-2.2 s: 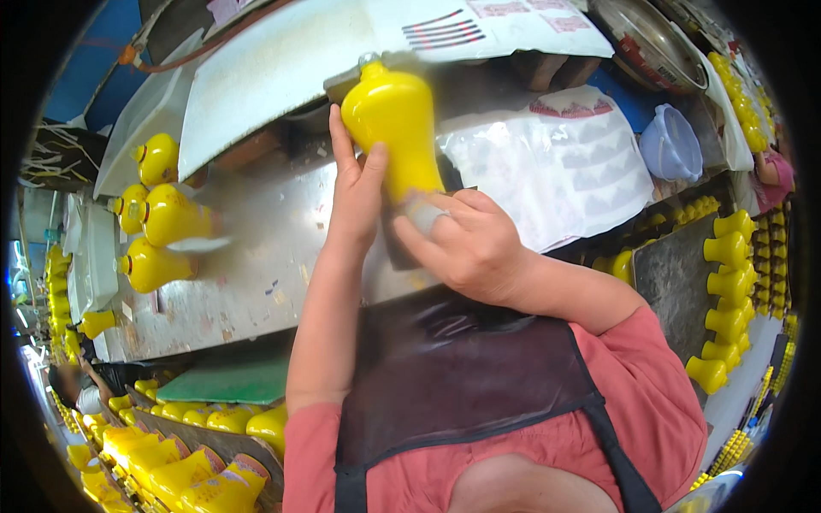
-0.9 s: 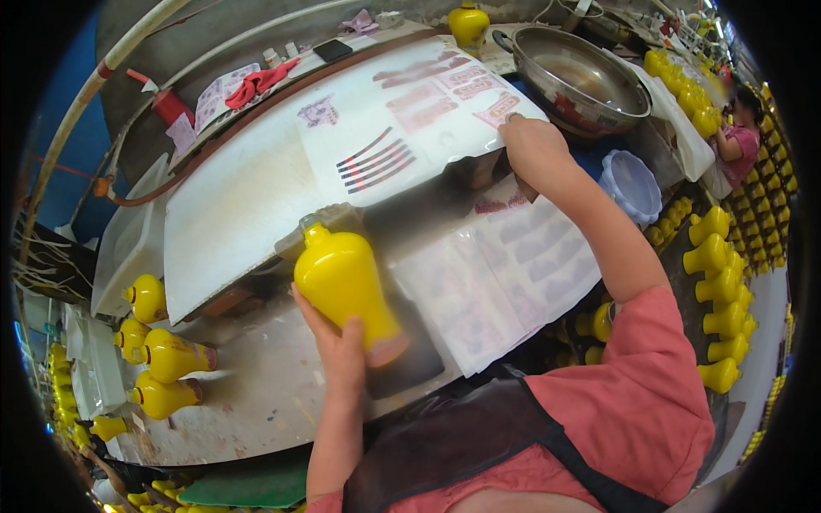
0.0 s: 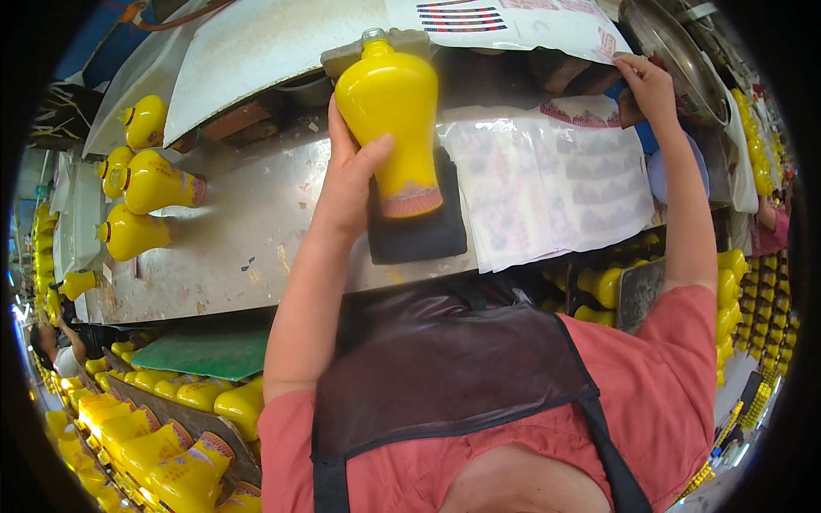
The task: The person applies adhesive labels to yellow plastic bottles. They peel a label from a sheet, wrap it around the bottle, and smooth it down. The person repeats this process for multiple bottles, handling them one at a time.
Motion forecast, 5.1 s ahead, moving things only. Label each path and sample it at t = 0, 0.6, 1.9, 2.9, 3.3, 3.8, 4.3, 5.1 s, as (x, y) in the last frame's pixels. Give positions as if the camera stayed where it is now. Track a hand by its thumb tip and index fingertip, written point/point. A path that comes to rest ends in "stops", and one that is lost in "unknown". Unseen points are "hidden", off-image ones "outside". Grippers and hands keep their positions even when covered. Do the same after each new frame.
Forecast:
brown scraper: (629, 108) (534, 123) hidden hidden (440, 165) (439, 161) (444, 156) (456, 189)
translucent label with red print: (604, 45) (423, 3) (379, 105) (392, 108) (387, 90) (385, 97) (379, 92) (382, 101)
left hand: (392, 135)/(354, 87) (384, 131)/(328, 84) (345, 72)/(347, 96) (374, 104)/(352, 68) (391, 114)/(341, 76) (400, 126)/(347, 81) (415, 152)/(339, 94) (405, 160)/(341, 94)
right hand: (619, 60)/(618, 55) (475, 51)/(452, 45) (469, 178)/(418, 165) (448, 194)/(420, 182) (393, 99)/(414, 57) (388, 93)/(416, 64) (406, 100)/(389, 71) (414, 158)/(434, 64)

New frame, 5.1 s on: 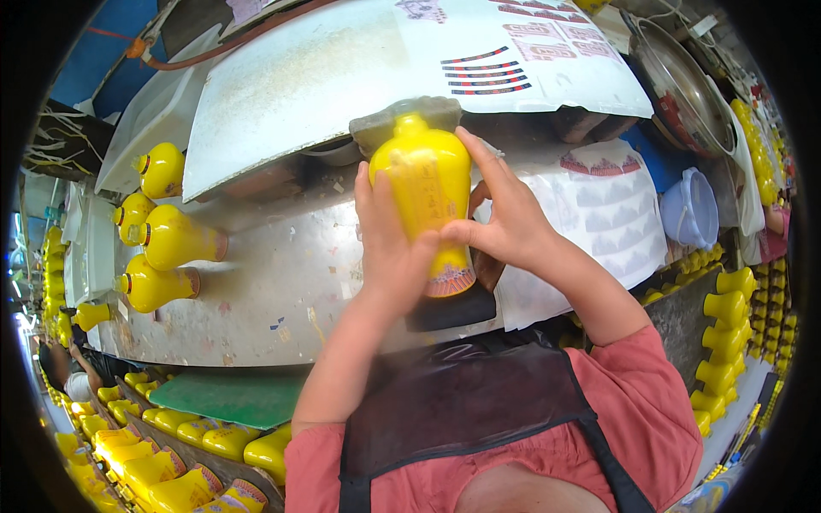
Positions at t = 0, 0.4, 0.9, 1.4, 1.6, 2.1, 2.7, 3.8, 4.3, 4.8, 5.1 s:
brown scraper: (486, 260) (498, 265) (490, 278) (494, 276) (493, 277) (490, 277) (491, 276) (486, 280) (495, 256) (483, 247) (486, 245)
left hand: (436, 231)/(371, 165) (409, 232)/(364, 177) (420, 224)/(368, 174) (424, 237)/(368, 176) (421, 234)/(367, 176) (420, 225)/(374, 175) (411, 229)/(370, 178) (422, 227)/(366, 176) (414, 214)/(370, 153) (436, 196)/(385, 139) (438, 200)/(387, 141)
right hand: (446, 231)/(462, 130) (458, 221)/(467, 139) (443, 224)/(467, 146) (448, 227)/(467, 145) (446, 228)/(466, 145) (443, 229)/(465, 144) (453, 215)/(464, 148) (448, 222)/(466, 150) (456, 196)/(464, 124) (440, 191)/(438, 126) (441, 190)/(413, 152)

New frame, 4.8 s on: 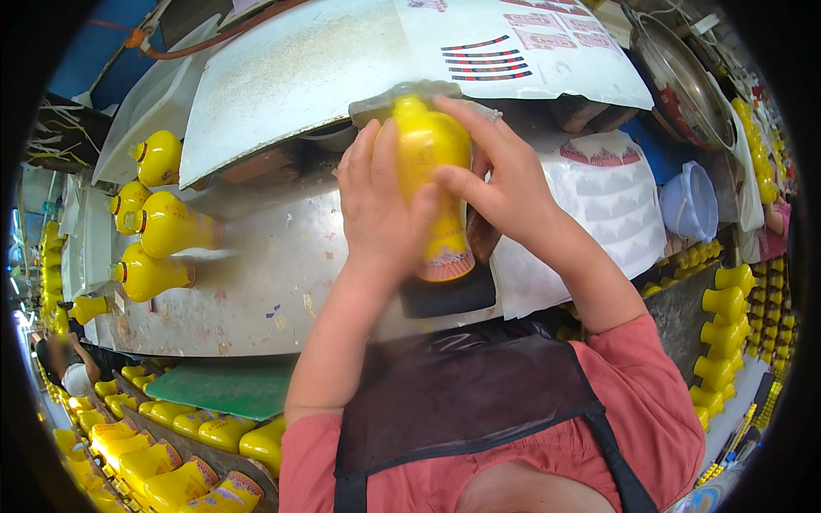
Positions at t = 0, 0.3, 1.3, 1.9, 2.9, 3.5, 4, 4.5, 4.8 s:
brown scraper: (482, 231) (486, 229) (430, 143) (442, 270) (498, 255) (464, 204) (415, 139) (409, 134) (394, 118)
translucent label with red print: (426, 167) (422, 171) (436, 181) (422, 172) (419, 170) (435, 169) (438, 182) (438, 187) (441, 190)
left hand: (435, 179)/(384, 122) (437, 184)/(386, 124) (428, 183)/(370, 127) (401, 180)/(356, 145) (414, 217)/(378, 164) (377, 222)/(382, 171) (426, 181)/(370, 130) (377, 148)/(372, 119) (418, 150)/(374, 114)
right hand: (439, 174)/(438, 109) (440, 174)/(412, 134) (458, 134)/(444, 115) (473, 251)/(466, 244) (460, 202)/(462, 153) (451, 283)/(440, 279) (433, 150)/(422, 124) (414, 107)/(400, 89) (403, 104)/(390, 81)

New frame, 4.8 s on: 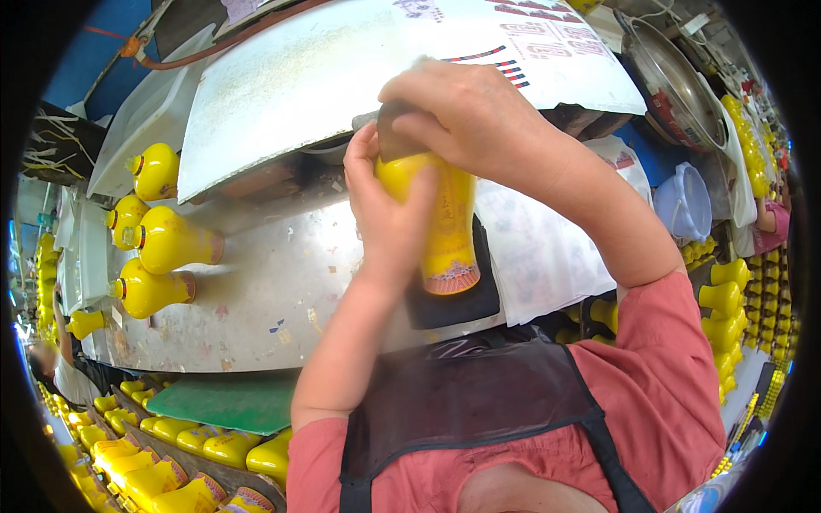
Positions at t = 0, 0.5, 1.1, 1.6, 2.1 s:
brown scraper: (399, 132) (430, 113) (408, 137) (463, 126) (458, 220)
translucent label with red print: (445, 203) (438, 193) (441, 195) (430, 192) (419, 192)
left hand: (423, 163)/(377, 127) (394, 156)/(387, 129) (404, 167)/(369, 128) (402, 135)/(396, 120) (390, 150)/(387, 131)
right hand: (408, 118)/(395, 95) (431, 110)/(426, 89) (418, 108)/(416, 95) (468, 153)/(466, 135) (477, 234)/(485, 228)

